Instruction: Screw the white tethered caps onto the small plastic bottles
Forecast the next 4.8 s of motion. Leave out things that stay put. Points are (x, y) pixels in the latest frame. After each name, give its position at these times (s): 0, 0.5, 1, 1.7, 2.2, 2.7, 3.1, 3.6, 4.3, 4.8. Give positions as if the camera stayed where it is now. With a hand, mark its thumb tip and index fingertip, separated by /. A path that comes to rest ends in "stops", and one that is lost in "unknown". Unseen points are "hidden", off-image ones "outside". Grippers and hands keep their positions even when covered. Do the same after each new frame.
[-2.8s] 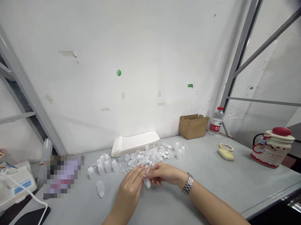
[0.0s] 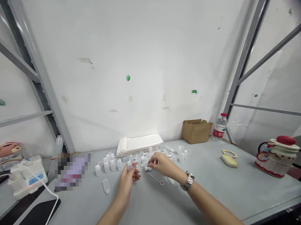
small translucent plastic bottle: (130, 166) (129, 165) (132, 165) (134, 171) (138, 173) (141, 176) (137, 173) (140, 174) (140, 170) (143, 167)
thin white ring tether: (157, 179) (157, 179) (156, 179) (149, 169) (149, 169) (148, 171) (147, 177) (148, 178) (158, 171) (151, 165)
left hand: (138, 164)/(137, 164) (132, 160)/(136, 163) (135, 161)/(138, 166) (147, 169)/(141, 169) (148, 172)/(143, 167) (146, 173)/(147, 173) (147, 168)/(145, 171) (151, 171)/(148, 175) (146, 168)/(145, 167) (145, 170)/(143, 164)
right hand: (149, 165)/(148, 167) (167, 178)/(164, 179) (164, 186)/(165, 185) (153, 169)/(154, 169) (151, 169)/(151, 169) (150, 169)/(149, 169) (149, 170)/(146, 165) (148, 169)/(148, 170) (152, 163)/(150, 164) (151, 161)/(150, 165)

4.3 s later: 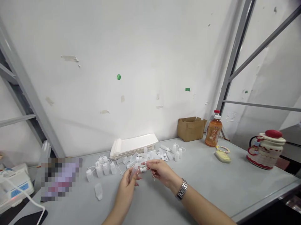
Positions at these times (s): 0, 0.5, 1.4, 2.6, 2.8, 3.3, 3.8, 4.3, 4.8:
thin white ring tether: (151, 173) (145, 166) (143, 165) (141, 165) (141, 166) (140, 167) (139, 168) stops
left hand: (139, 170)/(139, 169) (138, 172)/(137, 166) (139, 173)/(140, 163) (136, 171)/(135, 164) (136, 171)/(134, 165) (138, 172)/(136, 164) (137, 172)/(136, 167) (140, 174)/(135, 164) (140, 174)/(135, 163)
right hand: (145, 164)/(144, 165) (144, 163)/(143, 166) (143, 164)/(143, 172) (144, 163)/(139, 164) (144, 165)/(138, 165) (143, 165)/(138, 166) (142, 165)/(139, 168) (141, 166)/(141, 167) (140, 169)/(140, 169)

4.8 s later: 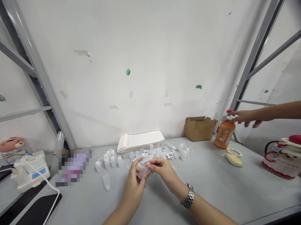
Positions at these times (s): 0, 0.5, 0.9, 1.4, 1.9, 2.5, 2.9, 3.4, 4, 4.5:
small translucent plastic bottle: (143, 171) (144, 168) (142, 167) (143, 169) (142, 171) (142, 165) (142, 165) (144, 167) stops
left hand: (147, 170)/(142, 159) (147, 168)/(144, 157) (143, 167)/(143, 159) (146, 171)/(147, 163) (145, 171)/(139, 155) (144, 169)/(143, 158) (145, 166)/(142, 161) (144, 163)/(148, 162) (143, 162)/(146, 163) (145, 164)/(146, 165)
right hand: (147, 165)/(147, 165) (149, 165)/(147, 167) (150, 162)/(147, 163) (148, 164)/(147, 164) (147, 167)/(146, 166) (150, 162)/(146, 164) (149, 162)/(147, 162) (152, 161)/(147, 159) (152, 160)/(147, 158) (152, 161)/(147, 162)

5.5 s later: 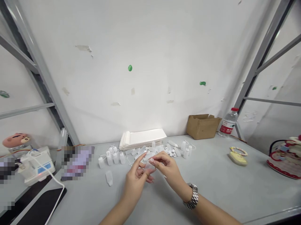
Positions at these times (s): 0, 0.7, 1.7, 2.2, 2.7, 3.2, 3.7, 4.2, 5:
small translucent plastic bottle: (149, 167) (145, 160) (140, 156) (141, 158) (144, 158) (152, 166) (151, 167) stops
thin white ring tether: (159, 172) (150, 159) hidden hidden hidden (164, 175) (163, 173) (162, 173) (157, 169)
white screw cap: hidden hidden hidden (162, 168) (162, 161) (158, 160) (157, 162) stops
left hand: (151, 167)/(146, 153) (149, 162)/(146, 152) (142, 157)/(138, 153) (144, 158)/(139, 153) (147, 160)/(142, 154) (157, 170)/(154, 162) (155, 169)/(154, 161) (153, 171)/(154, 164) (149, 170)/(153, 161)
right hand: (152, 161)/(151, 161) (154, 157)/(149, 166) (171, 166)/(166, 167) (165, 170)/(162, 169) (162, 161)/(165, 161) (158, 165)/(162, 163) (157, 165)/(159, 163) (156, 164)/(155, 163) (155, 160)/(155, 163)

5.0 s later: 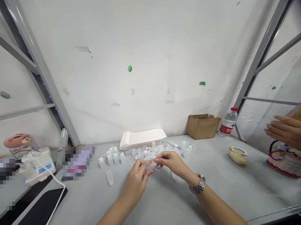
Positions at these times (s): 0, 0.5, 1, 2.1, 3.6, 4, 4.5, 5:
small translucent plastic bottle: (150, 167) (151, 163) (149, 165) (148, 167) (146, 167) (149, 163) (143, 165) (144, 164)
thin white ring tether: (157, 169) (157, 165) (157, 165) (158, 170) (157, 172) (159, 173) (140, 158) (140, 158)
white screw cap: (155, 162) (156, 157) (154, 159) (153, 161) (152, 163) (154, 159) (163, 153) (161, 154)
left hand: (149, 169)/(154, 161) (149, 168)/(152, 159) (149, 168)/(151, 163) (150, 168)/(149, 163) (149, 169)/(150, 161) (149, 163)/(151, 158) (142, 156)/(147, 158) (143, 156)/(147, 157)
right hand: (155, 159)/(155, 163) (157, 152)/(159, 160) (155, 154)/(157, 163) (154, 156)/(156, 164) (154, 162)/(155, 166) (154, 158)/(153, 158) (166, 151)/(161, 153) (164, 153)/(158, 154)

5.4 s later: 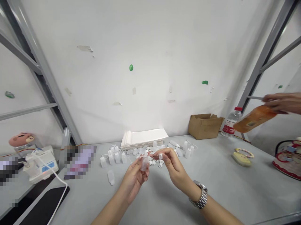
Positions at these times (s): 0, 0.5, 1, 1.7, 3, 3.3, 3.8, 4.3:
thin white ring tether: (141, 157) (140, 157) (139, 157) (144, 162) (149, 165) (155, 173) (140, 159) (140, 157)
left hand: (143, 156)/(148, 155) (144, 157)/(147, 155) (143, 157)/(145, 153) (144, 157)/(149, 155) (147, 158)/(149, 154) (152, 160)/(153, 156) (146, 157)/(146, 159) (145, 155)/(146, 161)
right hand: (165, 155)/(159, 155) (163, 157)/(157, 157) (163, 157)/(157, 158) (164, 156)/(157, 157) (164, 161)/(158, 159) (165, 160)/(159, 160) (169, 157)/(163, 156) (168, 158)/(162, 159)

